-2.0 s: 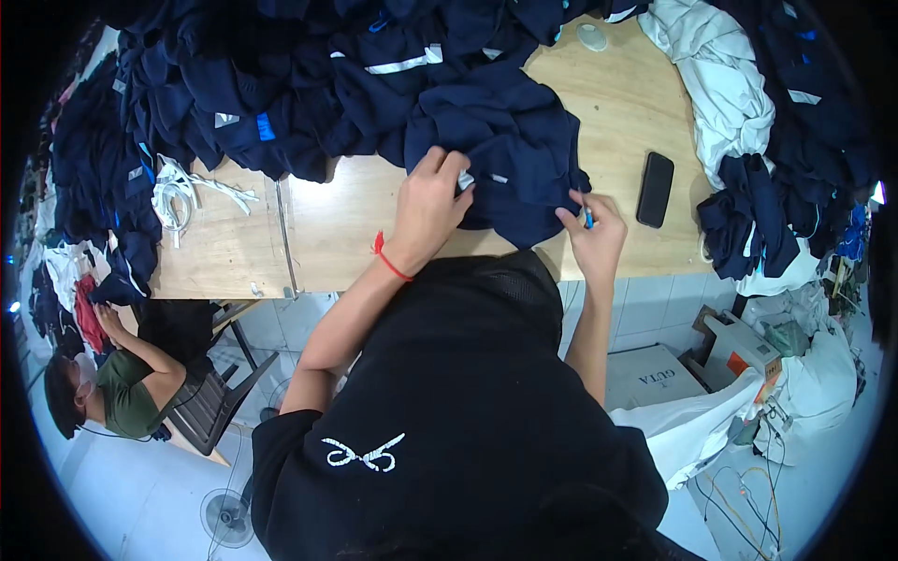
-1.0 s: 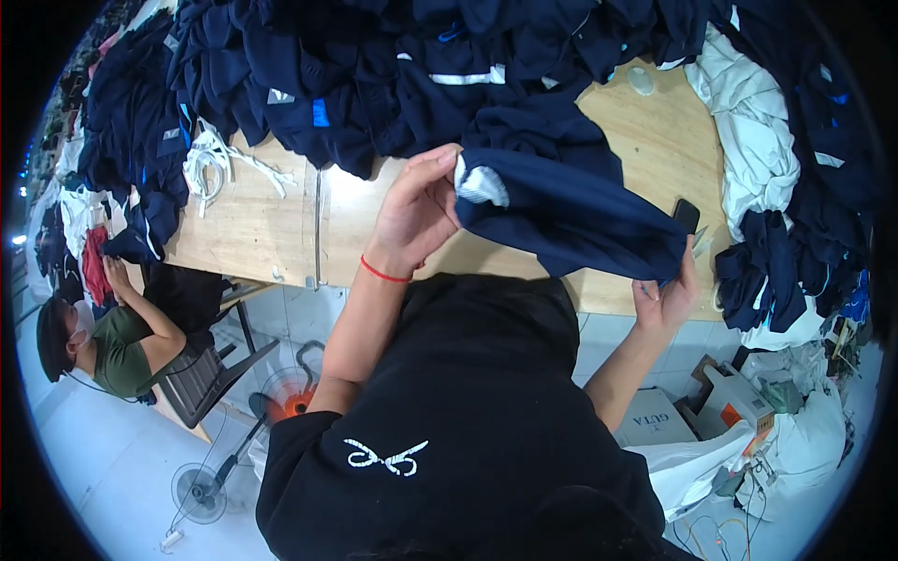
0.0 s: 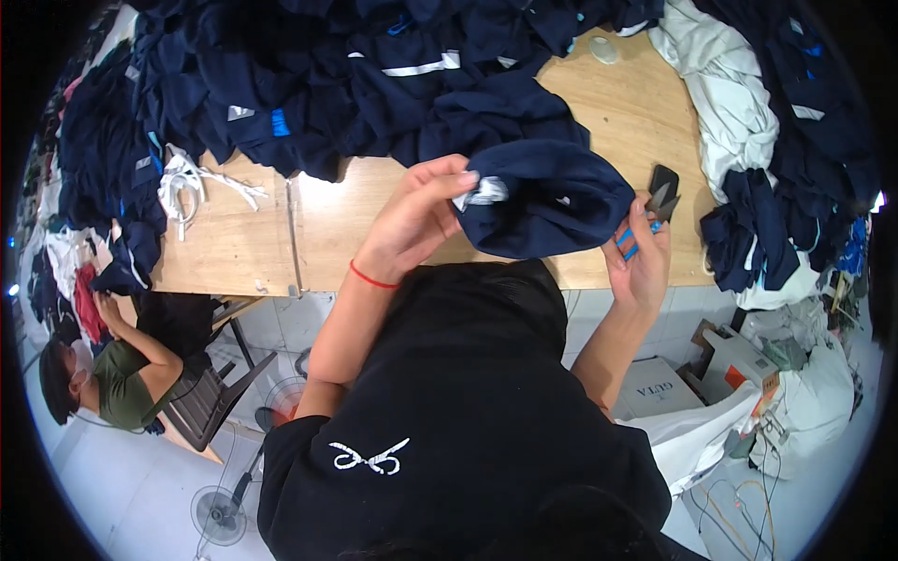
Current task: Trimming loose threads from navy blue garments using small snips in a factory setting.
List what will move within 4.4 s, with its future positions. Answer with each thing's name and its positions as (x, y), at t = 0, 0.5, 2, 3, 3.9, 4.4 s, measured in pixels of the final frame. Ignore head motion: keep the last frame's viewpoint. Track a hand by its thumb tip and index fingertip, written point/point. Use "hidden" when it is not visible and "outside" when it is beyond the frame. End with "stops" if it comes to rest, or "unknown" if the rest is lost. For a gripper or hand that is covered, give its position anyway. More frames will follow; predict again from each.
navy shorts with white stripes: (525, 168) (521, 186) (514, 151) (517, 145) (515, 147) (509, 163)
blue-handled thread snips: (644, 224) (644, 221) (577, 234) (542, 215) (541, 212) (612, 220)
left hand: (468, 173)/(482, 178) (442, 194)/(475, 183) (495, 184)/(481, 118) (498, 193)/(489, 152) (501, 206)/(493, 168) (494, 234)/(505, 188)
right hand: (642, 201)/(634, 204) (638, 200)/(631, 202) (586, 218)/(565, 193) (513, 217)/(540, 211) (528, 210)/(549, 217) (597, 203)/(607, 203)

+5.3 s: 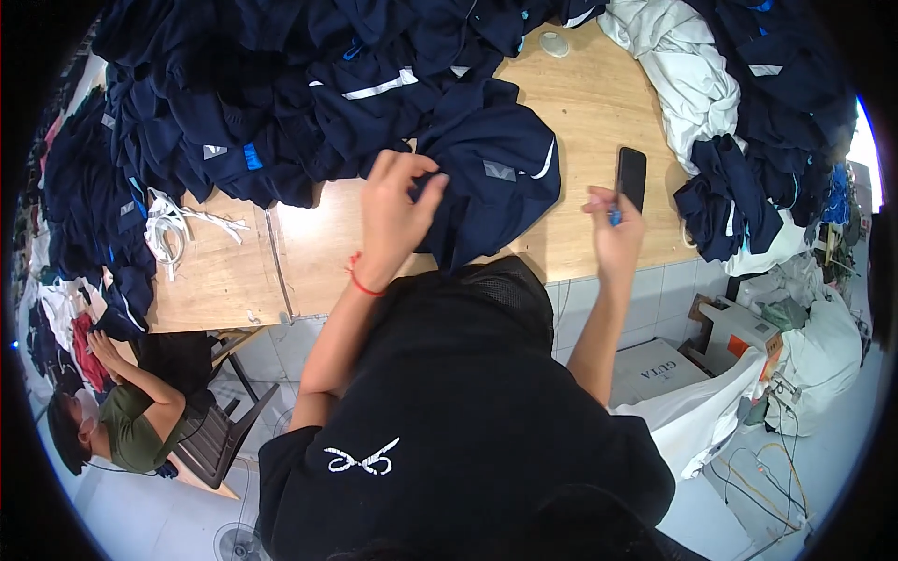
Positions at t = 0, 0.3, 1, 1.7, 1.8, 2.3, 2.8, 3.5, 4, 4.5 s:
navy shorts with white stripes: (488, 168) (491, 166) (476, 175) (468, 181) (469, 178) (469, 177) (472, 170) stops
blue-handled thread snips: (615, 212) (530, 216) (589, 173) (563, 191) (564, 193) (587, 220) (529, 254) (524, 237) (541, 234) (526, 236)
left hand: (439, 180)/(429, 168) (454, 210)/(443, 183) (395, 183)/(398, 165) (419, 189)/(414, 192) (400, 171)/(406, 174) (425, 162)/(437, 161) (470, 209)/(443, 140) (470, 226)/(443, 136) stops
right hand: (602, 195)/(600, 190) (503, 216)/(508, 217) (564, 158)/(565, 161) (535, 179)/(531, 178) (535, 183)/(529, 182) (544, 199)/(543, 188) (489, 230)/(494, 223) (489, 230)/(528, 214) (506, 225)/(539, 218) (492, 230)/(525, 218)

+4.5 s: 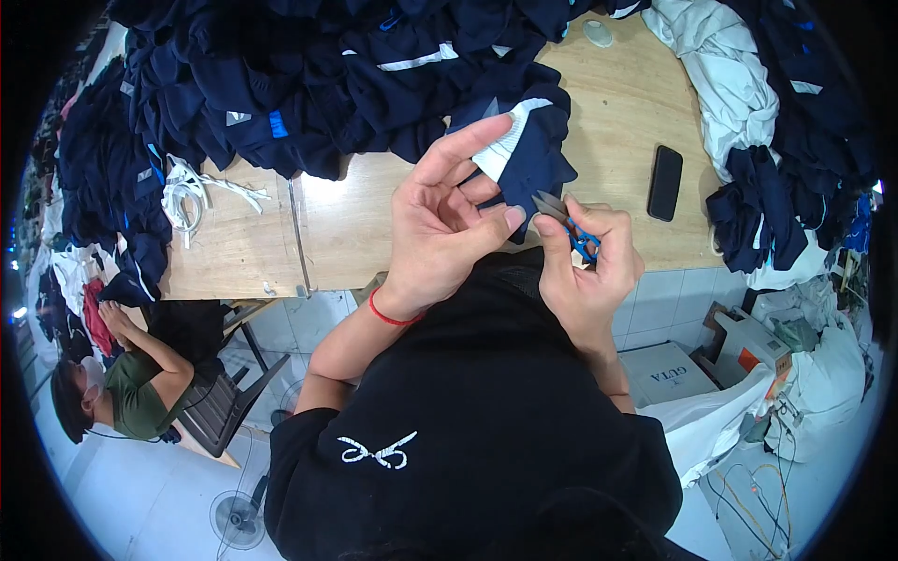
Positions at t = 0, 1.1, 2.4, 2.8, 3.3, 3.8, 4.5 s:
navy shorts with white stripes: (522, 146) (528, 147) (530, 157) (535, 155) (509, 155) (498, 137) (493, 129)
blue-handled thread snips: (570, 227) (627, 189) (638, 198) (648, 205) (645, 214) (625, 210) (573, 207)
left hand: (512, 216)/(496, 118) (467, 173)/(458, 166) (386, 124)/(468, 108) (380, 127)/(466, 96) (355, 125)/(400, 100) (520, 182)/(519, 124) (522, 210)/(517, 140)
right hand: (534, 218)/(570, 209) (612, 172)/(598, 170) (638, 168)/(628, 170) (650, 171)/(643, 169) (651, 181)/(648, 175) (627, 198)/(629, 168) (537, 200)/(569, 189)

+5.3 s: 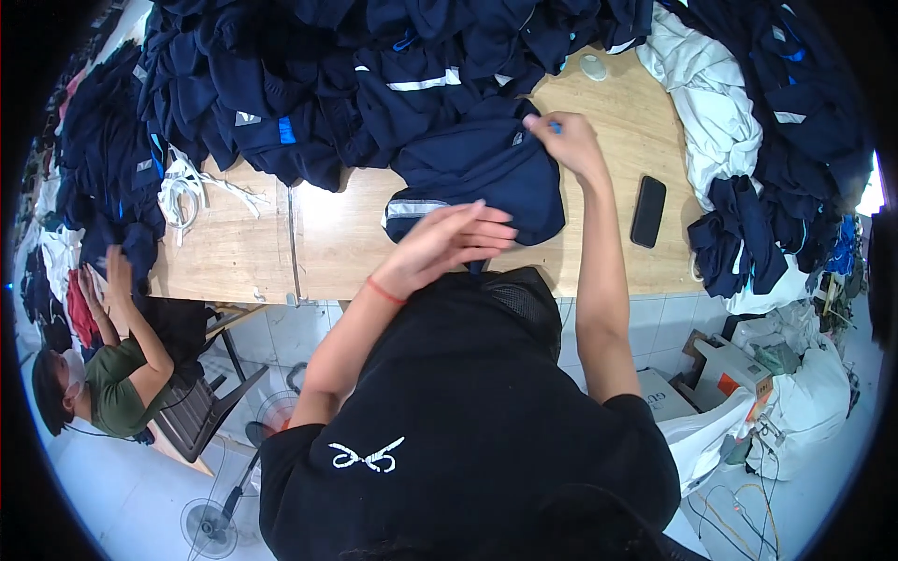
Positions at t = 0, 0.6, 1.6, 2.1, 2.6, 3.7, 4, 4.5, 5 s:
navy shorts with white stripes: (480, 175) (483, 165) (472, 169) (473, 163) (463, 167) (476, 166) stops
blue-handled thread snips: (553, 126) (597, 191) (588, 239) (561, 247) (592, 217) (536, 225) (534, 225) (537, 226) (546, 221)
left hand: (480, 202)/(505, 220) (439, 172)/(461, 141) (423, 161)/(426, 135) (483, 199)/(477, 174) (470, 192)/(456, 162) (471, 197)/(459, 170) (478, 204)/(463, 174) (482, 208)/(468, 180) (482, 209)/(459, 185)
right hand: (543, 122)/(549, 125) (587, 177)/(598, 190) (532, 217)/(537, 208) (504, 201)/(513, 183) (551, 192)/(556, 190) (497, 224)/(537, 200) (496, 220)/(532, 207) (503, 225)/(533, 213) (519, 216)/(540, 210)

